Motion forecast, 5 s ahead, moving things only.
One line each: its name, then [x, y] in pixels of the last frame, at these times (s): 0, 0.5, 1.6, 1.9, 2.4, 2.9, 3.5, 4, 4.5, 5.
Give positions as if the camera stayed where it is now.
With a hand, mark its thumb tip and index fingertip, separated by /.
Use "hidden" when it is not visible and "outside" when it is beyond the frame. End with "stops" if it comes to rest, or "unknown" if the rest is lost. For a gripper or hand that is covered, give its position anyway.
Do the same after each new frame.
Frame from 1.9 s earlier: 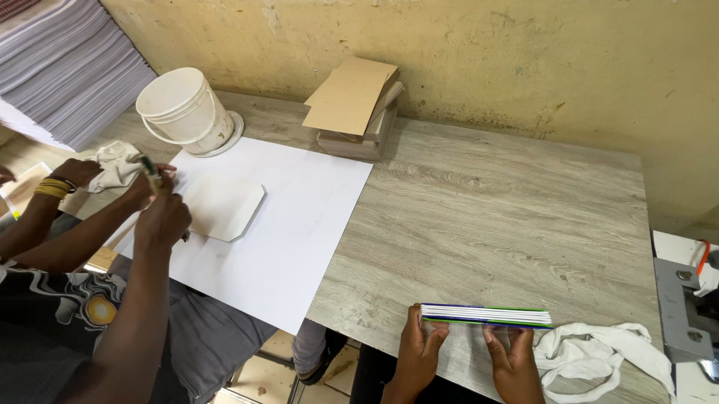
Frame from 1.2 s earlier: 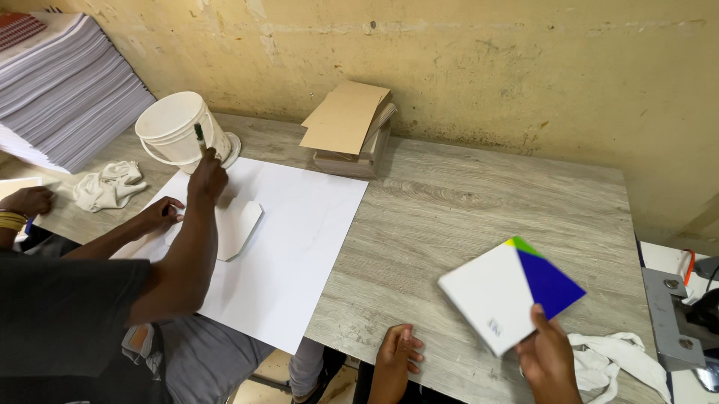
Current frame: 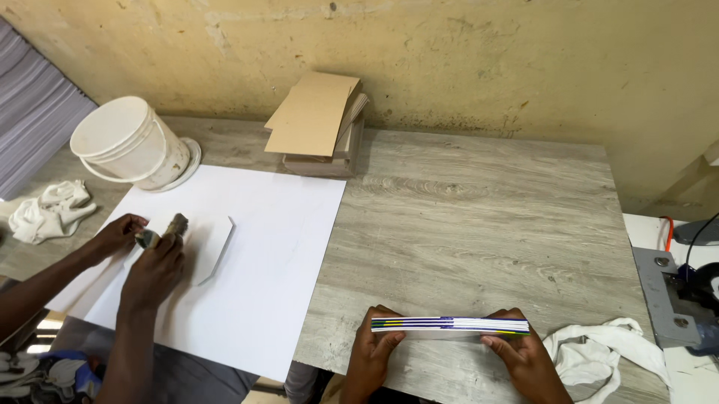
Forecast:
stack of white, blue and green printed covers: [449, 328] [448, 337] [453, 350] [448, 354] [457, 350] [463, 332] [454, 328] [457, 326] [464, 338] [465, 341]
left hand: [403, 328]/[401, 321] [397, 340]/[393, 333] [443, 364]/[434, 351] [445, 363]/[432, 354] [428, 370]/[419, 363] [410, 337]/[400, 325] [399, 334]/[395, 323] [402, 329]/[400, 324] [460, 365]/[438, 314] [433, 347]/[425, 343]
right hand: [484, 336]/[486, 328] [483, 343]/[480, 331] [473, 360]/[472, 329] [453, 390]/[466, 335] [482, 363]/[478, 335] [505, 336]/[515, 311] [498, 336]/[502, 323] [502, 335]/[507, 320] [484, 349]/[477, 328] [484, 352]/[480, 348]

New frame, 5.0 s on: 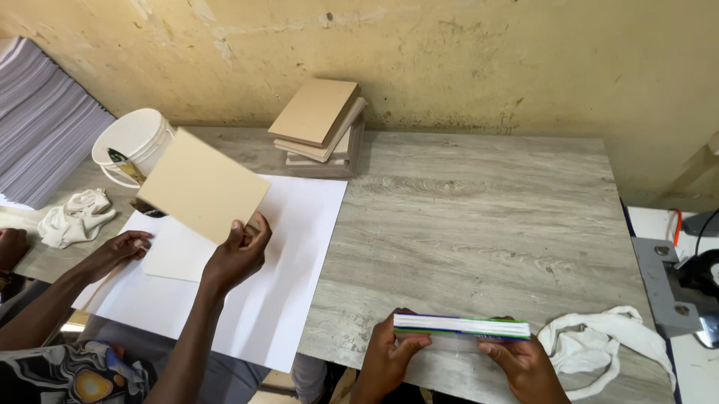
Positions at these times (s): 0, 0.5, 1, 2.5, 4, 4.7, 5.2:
stack of white, blue and green printed covers: [461, 331] [463, 320] [455, 324] [462, 330] [429, 311] [461, 317] [465, 302]
left hand: [428, 335]/[420, 332] [427, 323]/[424, 325] [401, 327]/[382, 296] [424, 354]/[395, 290] [401, 330]/[396, 316] [388, 316]/[392, 307] [397, 303]/[402, 290]
right hand: [481, 343]/[478, 340] [481, 340]/[480, 344] [506, 339]/[502, 329] [511, 344]/[522, 357] [496, 361]/[496, 321] [516, 338]/[511, 326] [515, 321]/[512, 323]

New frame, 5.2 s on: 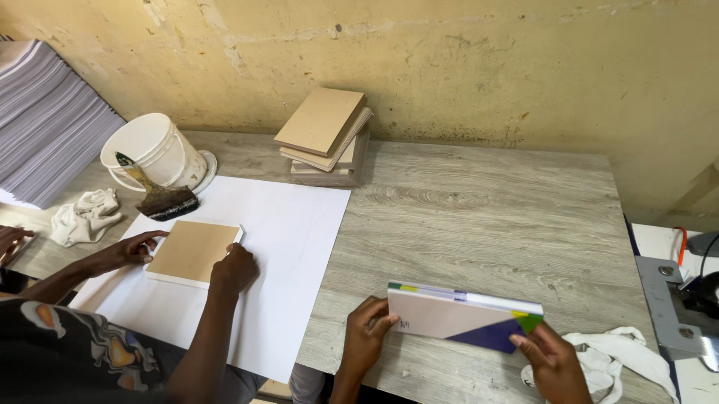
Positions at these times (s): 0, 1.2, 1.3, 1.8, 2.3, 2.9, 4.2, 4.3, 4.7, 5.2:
stack of white, blue and green printed covers: [464, 316] [472, 254] stops
left hand: [395, 315]/[401, 302] [425, 252]/[424, 249] [423, 251]/[421, 250] [422, 251]/[417, 250] [423, 250]/[416, 249] [504, 271]/[477, 242] [503, 280]/[475, 242] [498, 280]/[476, 246] [482, 284]/[467, 237] [482, 248]/[448, 232]
right hand: [514, 338]/[511, 339] [514, 264]/[518, 257] [514, 263]/[519, 257] [514, 283]/[535, 288] [511, 284]/[532, 313] [515, 275]/[528, 306] [457, 214]/[471, 226] [442, 213]/[454, 224] [397, 243]/[416, 256] [497, 242]/[502, 271]

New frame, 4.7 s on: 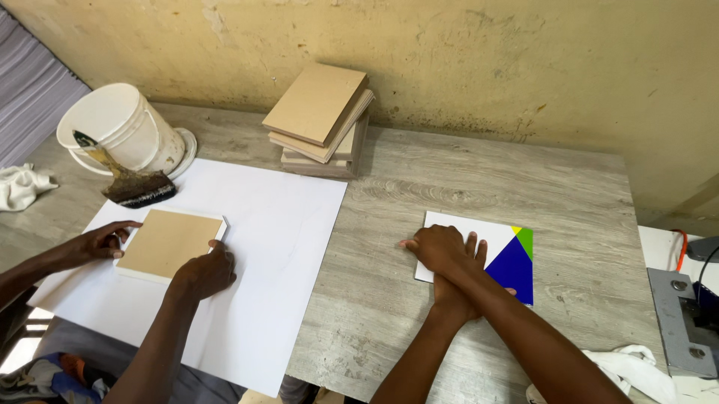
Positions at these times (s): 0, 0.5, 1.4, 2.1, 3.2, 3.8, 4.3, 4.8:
left hand: [500, 296]/[483, 241] [501, 256]/[460, 232] [518, 285]/[492, 250] [443, 275]/[429, 249] [424, 381]/[400, 347] [234, 237]/[240, 242] [300, 322]/[309, 313] [298, 311]/[304, 304]
right hand: [402, 241]/[421, 254] [514, 247]/[516, 278] [541, 248]/[515, 274] [467, 258]/[487, 240] [524, 289]/[543, 263] [579, 353]/[572, 344] [578, 354]/[568, 347] [577, 353]/[566, 347]

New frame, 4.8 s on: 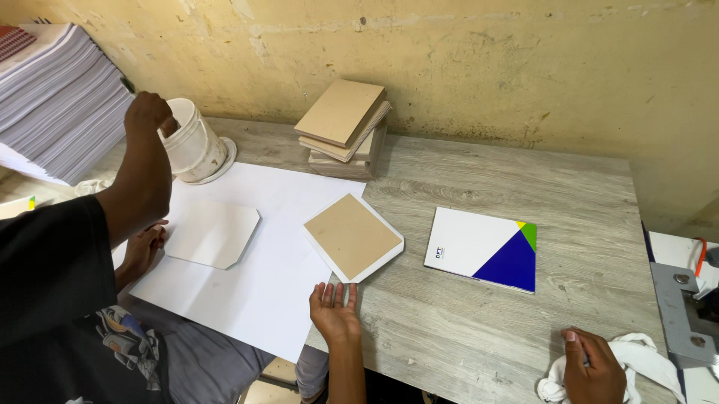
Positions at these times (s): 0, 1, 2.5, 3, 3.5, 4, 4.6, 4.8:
brown cover board with white paper flaps: [353, 238] [425, 371] [457, 360] [449, 349] stops
left hand: [317, 286]/[323, 284] [392, 352]/[403, 352] [475, 342]/[460, 299] [459, 350]/[454, 311] [456, 357]/[444, 318] [448, 353]/[444, 315] [446, 353]/[442, 315] [452, 354]/[445, 316]
right hand: [572, 335]/[564, 331] [449, 369]/[446, 326] [478, 360]/[496, 329] outside outside outside outside outside

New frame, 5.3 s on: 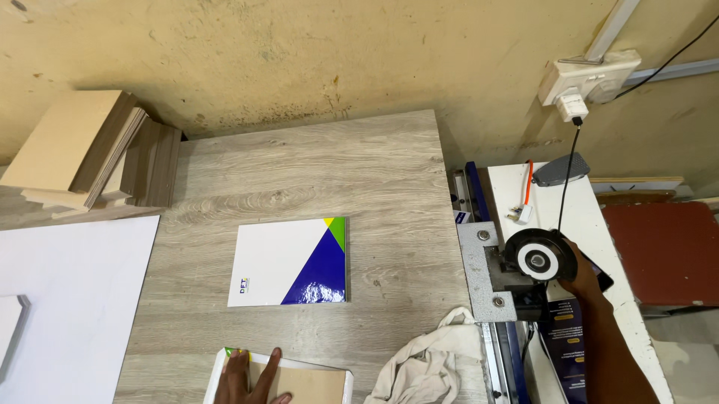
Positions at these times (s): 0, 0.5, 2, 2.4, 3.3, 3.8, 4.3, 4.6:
brown cover board with white paper flaps: [284, 386] [284, 386] outside outside outside outside outside outside
white cloth rag: [425, 362] [425, 362] [435, 358] [323, 329] [350, 332] [336, 330] [345, 327] [299, 324]
left hand: [292, 396]/[276, 353] [297, 390]/[287, 351] [288, 396]/[305, 364] [288, 402]/[303, 383] outside/[280, 357] outside/[271, 373] [287, 402]/[261, 357] [289, 399]/[267, 371]
right hand: [552, 266]/[558, 233] [568, 356]/[569, 346] [405, 396]/[405, 365] [309, 357]/[300, 354] [337, 366]/[332, 355] [327, 360]/[324, 371] [355, 380]/[324, 357] [286, 353]/[273, 359]

